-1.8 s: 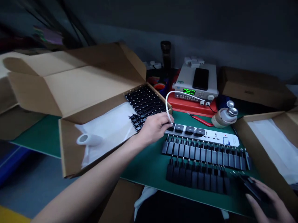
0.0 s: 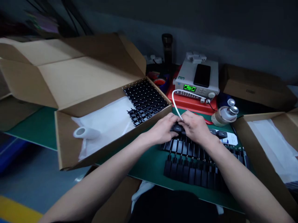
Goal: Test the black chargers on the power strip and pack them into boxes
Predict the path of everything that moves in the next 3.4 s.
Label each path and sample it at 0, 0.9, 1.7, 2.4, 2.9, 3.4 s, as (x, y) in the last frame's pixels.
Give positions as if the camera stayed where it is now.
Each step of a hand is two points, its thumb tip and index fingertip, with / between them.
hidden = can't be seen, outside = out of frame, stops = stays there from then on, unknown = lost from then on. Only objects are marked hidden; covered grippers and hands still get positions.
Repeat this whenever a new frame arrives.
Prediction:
white USB test cable: (173, 95) (177, 98) (176, 99) (183, 100) (178, 106) (178, 104)
pair of black chargers: (177, 128) (125, 105) hidden hidden hidden hidden
pair of black chargers: (167, 146) (167, 146) (168, 145) (166, 144) (170, 127) (174, 124)
left hand: (177, 134)/(182, 123) (122, 112)/(126, 104) (167, 151)/(169, 137) (166, 149)/(170, 139) (164, 132)/(172, 127) (168, 123)/(175, 124)
right hand: (183, 121)/(181, 122) (191, 123)/(189, 122) (192, 124)/(190, 124) (205, 125)/(202, 127) stops

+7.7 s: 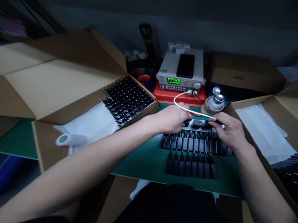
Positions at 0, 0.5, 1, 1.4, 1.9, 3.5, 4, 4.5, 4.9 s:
white USB test cable: (176, 103) (176, 106) (176, 107) (177, 108) (212, 84) (146, 88) (146, 88) (150, 90) (150, 90)
pair of black chargers: (203, 124) (203, 124) (203, 124) (203, 124) (213, 127) hidden hidden hidden hidden
pair of black chargers: (210, 170) (210, 170) (210, 170) (210, 170) (210, 170) (213, 168) (228, 151) (197, 124) (203, 124)
left hand: (183, 123)/(189, 124) (172, 121)/(179, 123) (176, 126)/(188, 116) (195, 128)/(197, 127) (204, 134)/(208, 126) (101, 91)/(102, 86) (153, 115)/(156, 114) (164, 119)/(166, 119) (152, 123)/(157, 118)
right hand: (212, 122)/(210, 123) (212, 122)/(210, 122) (212, 122)/(211, 123) (212, 122)/(210, 122) (207, 108)/(208, 105) (204, 176)/(207, 160) (224, 159)/(227, 151) (199, 127)/(198, 125) (208, 128)/(202, 120)

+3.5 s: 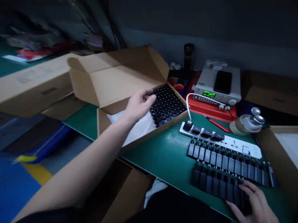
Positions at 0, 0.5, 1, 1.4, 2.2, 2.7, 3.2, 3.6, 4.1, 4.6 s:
white USB test cable: (188, 98) (187, 98) (191, 101) (190, 100) (195, 104) (198, 103) (197, 102) (198, 104) (199, 110) (199, 108)
pair of black chargers: (192, 128) (192, 128) (192, 128) (193, 128) (195, 131) (146, 123) (152, 126) stops
pair of black chargers: (241, 196) (267, 181) (227, 140) (233, 142) hidden hidden hidden hidden hidden hidden
pair of black chargers: (199, 179) (199, 179) (199, 179) (199, 179) (199, 179) (199, 179) (199, 179) (201, 178) (185, 161) (196, 130)
left hand: (156, 96)/(154, 92) (191, 123)/(193, 123) (199, 129)/(201, 129) (185, 130)/(190, 126) (199, 141)/(201, 128) (149, 130)/(149, 122) (150, 118)/(149, 119) (206, 199)/(205, 174) (180, 170)/(191, 161) (192, 131)/(200, 132)
right hand: (233, 202)/(237, 184) (266, 190)/(271, 181) (233, 145)/(231, 142) (241, 148)/(234, 137) (211, 129)/(210, 131) (209, 129)/(208, 129) (209, 129)/(208, 130) (214, 129)/(212, 128) (224, 134)/(222, 135) (224, 133)/(221, 135)

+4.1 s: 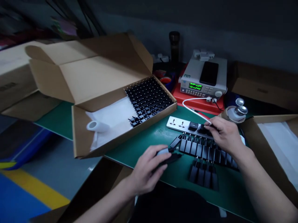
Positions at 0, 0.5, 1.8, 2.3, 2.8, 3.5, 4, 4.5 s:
white USB test cable: (183, 103) (184, 101) (190, 107) (191, 107) (192, 107) (207, 104) (195, 111) (195, 113)
pair of black chargers: (198, 128) (198, 128) (204, 129) (120, 105) (129, 114) hidden hidden hidden
pair of black chargers: (167, 155) (181, 123) (176, 121) stops
pair of black chargers: (179, 144) (179, 144) (179, 144) (179, 144) (179, 144) (174, 146) (203, 129) (199, 128)
left hand: (163, 165)/(173, 155) (176, 125)/(185, 125) (202, 137)/(206, 129) (128, 114)/(127, 102) (120, 116)/(128, 108) (171, 151)/(175, 143) (198, 131)/(203, 132) (186, 129)/(198, 125)
right hand: (207, 125)/(205, 127) (207, 125)/(205, 126) (219, 128)/(218, 127) unknown

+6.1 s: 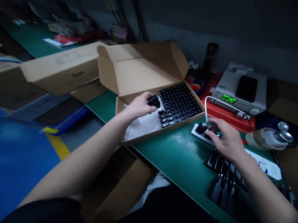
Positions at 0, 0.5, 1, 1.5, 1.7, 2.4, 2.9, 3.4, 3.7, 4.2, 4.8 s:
white USB test cable: (206, 100) (207, 99) (207, 99) (206, 100) (205, 101) (210, 107) (212, 105) (212, 105) (234, 100) (215, 106) (214, 108)
pair of black chargers: (154, 101) (157, 107) hidden hidden hidden hidden hidden hidden hidden hidden hidden
pair of black chargers: (204, 130) (204, 130) (204, 130) (204, 130) (204, 130) (204, 130) (208, 132) (209, 135) (208, 136) (183, 117) (157, 98)
pair of black chargers: hidden hidden hidden (280, 197) (263, 160) (259, 155) (259, 158) hidden hidden hidden hidden
left hand: (158, 111)/(157, 99) (155, 113)/(160, 109) (159, 105)/(164, 97) (207, 128)/(208, 127) (212, 130)/(212, 129) (216, 135)/(216, 136) (209, 135)/(212, 127) (207, 141)/(214, 129) (209, 145)/(212, 133) (186, 128)/(188, 108) (158, 102)/(156, 93)

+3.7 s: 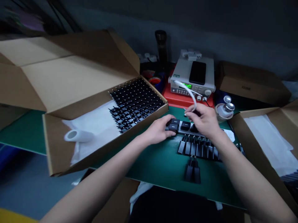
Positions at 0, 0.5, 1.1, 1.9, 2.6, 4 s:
white USB test cable: (181, 84) (168, 95) (167, 97) (168, 98) (174, 103) (174, 102)
pair of black chargers: (173, 126) (136, 116) (112, 101) hidden hidden hidden
left hand: (175, 133)/(176, 122) (134, 126)/(136, 104) (113, 106)/(109, 96) (127, 113)/(121, 100) (192, 182)/(196, 168) unknown
right hand: (185, 115)/(184, 116) (185, 121)/(184, 121) (186, 122)/(184, 121) (189, 122)/(187, 125) (200, 123)/(199, 125) (200, 123)/(198, 125)

